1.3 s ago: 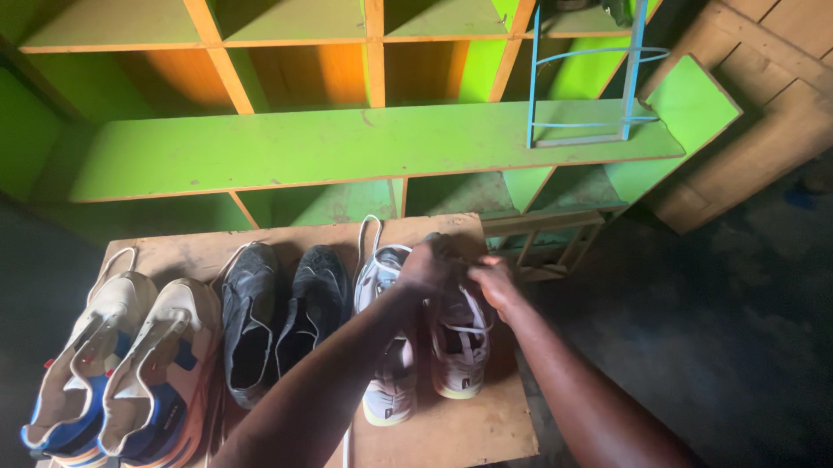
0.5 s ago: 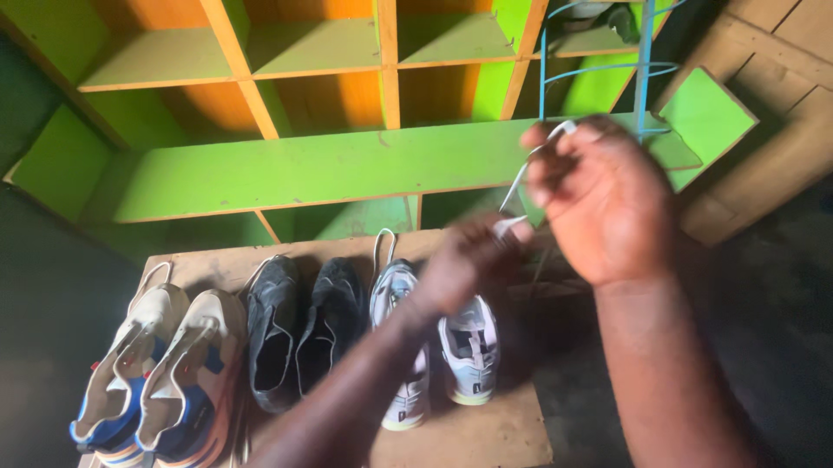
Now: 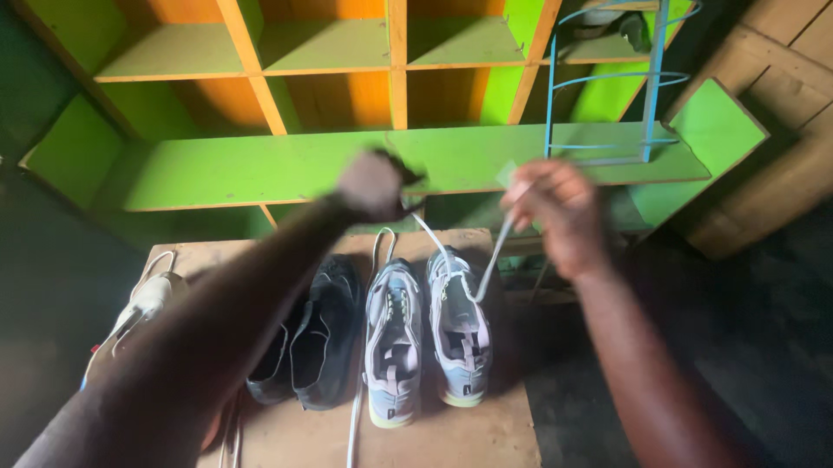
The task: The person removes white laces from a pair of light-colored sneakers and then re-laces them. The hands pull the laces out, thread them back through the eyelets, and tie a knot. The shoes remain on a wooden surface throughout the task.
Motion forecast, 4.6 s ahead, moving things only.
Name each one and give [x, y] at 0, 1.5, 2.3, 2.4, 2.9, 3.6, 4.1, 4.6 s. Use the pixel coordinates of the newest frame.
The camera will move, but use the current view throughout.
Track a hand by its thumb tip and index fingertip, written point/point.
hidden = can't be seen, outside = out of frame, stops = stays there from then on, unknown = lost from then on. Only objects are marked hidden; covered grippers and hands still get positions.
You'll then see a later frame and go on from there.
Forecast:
white shoelace: [466, 283] [427, 267] [451, 289] [447, 289] [452, 287] [456, 299] [463, 298] [472, 300]
left hand: [427, 205]/[405, 190] [431, 301]/[439, 299] [415, 91]/[458, 101] [400, 81]/[455, 83] [446, 183]/[450, 205] [449, 221]/[455, 221] [459, 269]/[461, 267] [459, 274]/[461, 267]
right hand: [528, 195]/[523, 186] [449, 286]/[438, 279] [453, 198]/[447, 175] [450, 201]/[442, 186] [451, 210]/[445, 216] [467, 265]/[465, 272] [456, 285]/[465, 271] [474, 286]/[477, 278]

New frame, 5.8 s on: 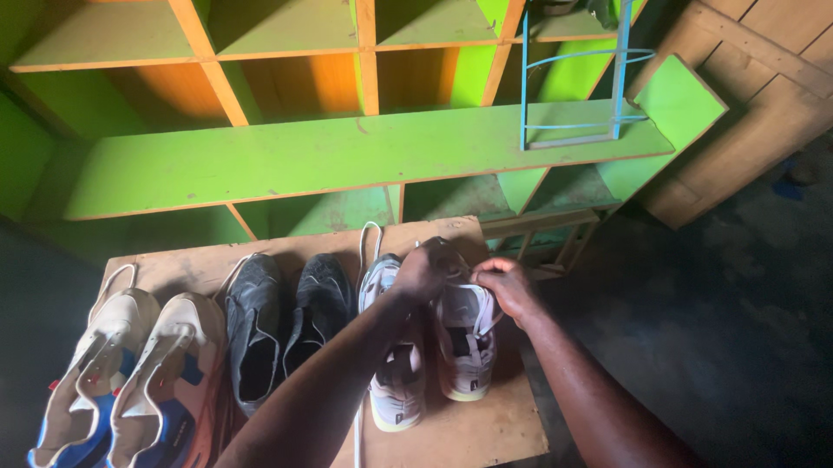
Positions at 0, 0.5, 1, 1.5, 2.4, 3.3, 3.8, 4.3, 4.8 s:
white shoelace: [476, 289] [476, 289] [477, 291] [475, 287] [461, 270] [427, 275] [425, 278] [437, 275] [422, 272]
left hand: [454, 267]/[460, 265] [452, 266]/[458, 261] [452, 273]/[460, 270] [454, 267]/[457, 254] [385, 94]/[374, 96] [440, 300]/[438, 296] [432, 307]/[437, 298] [429, 304]/[432, 300] [418, 207]/[424, 192]
right hand: [476, 279]/[475, 274] [476, 278]/[475, 276] [474, 280]/[474, 276] [475, 268]/[480, 269] [520, 179]/[518, 173] [453, 281]/[452, 277] [449, 286]/[444, 282] [440, 279]/[442, 275] [442, 367]/[433, 363]

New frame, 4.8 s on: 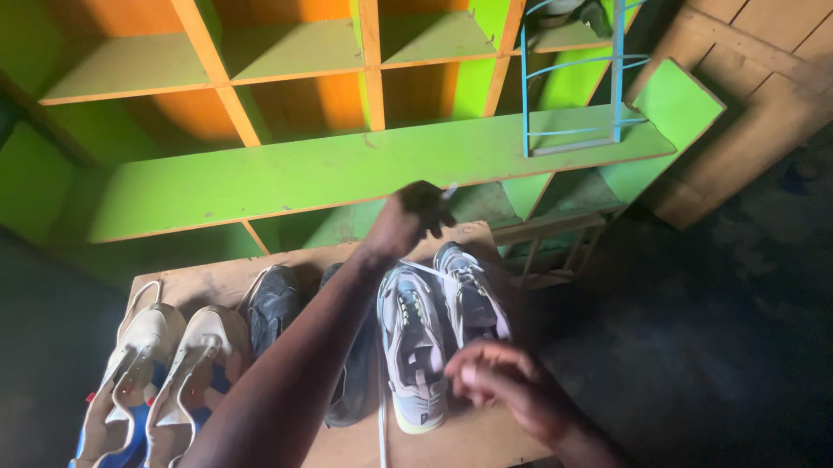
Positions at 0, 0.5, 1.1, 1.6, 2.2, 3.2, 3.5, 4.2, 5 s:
white shoelace: [445, 274] [466, 305] [468, 310] [472, 319] [471, 317] [492, 274] [487, 276] [460, 278] [465, 280]
left hand: [439, 212]/[443, 199] [461, 270]/[467, 263] [474, 285]/[479, 281] [476, 288]/[481, 281] [474, 282]/[475, 277] [528, 393]/[530, 375] [437, 191]/[440, 192] [475, 312]/[459, 311] [458, 311]/[460, 301]
right hand: [474, 361]/[464, 358] [479, 292]/[484, 286] [482, 291]/[487, 284] [488, 292]/[489, 290] [482, 293]/[486, 291] [594, 152]/[578, 162] [540, 215]/[530, 202] [475, 291]/[471, 286] [475, 286]/[476, 279]

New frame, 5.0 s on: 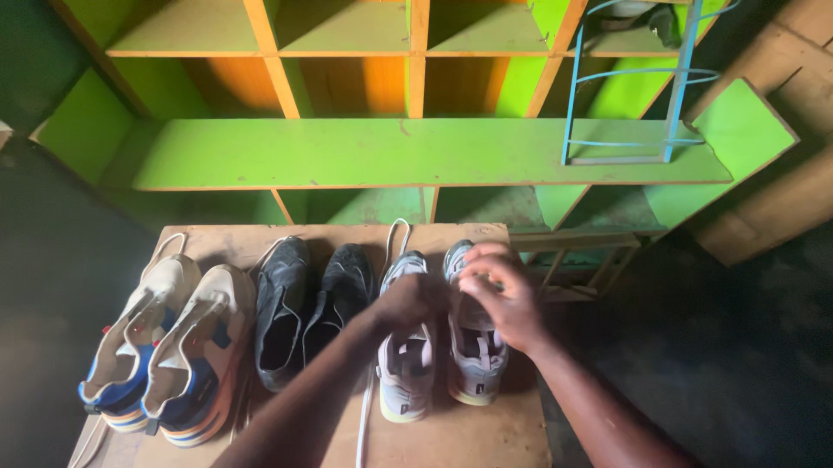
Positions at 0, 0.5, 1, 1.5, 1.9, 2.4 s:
white shoelace: [458, 274] [459, 275] [461, 291] [469, 293] [472, 292] [470, 281]
left hand: [448, 304]/[453, 295] [444, 237]/[455, 222] [472, 285]/[472, 278] [471, 286]/[474, 280] [480, 304]/[488, 282] [442, 277]/[436, 269]
right hand: [463, 282]/[466, 276] [469, 340]/[470, 330] [485, 297]/[483, 286] [486, 295]/[486, 287] [488, 293]/[495, 285] [562, 265]/[558, 264]

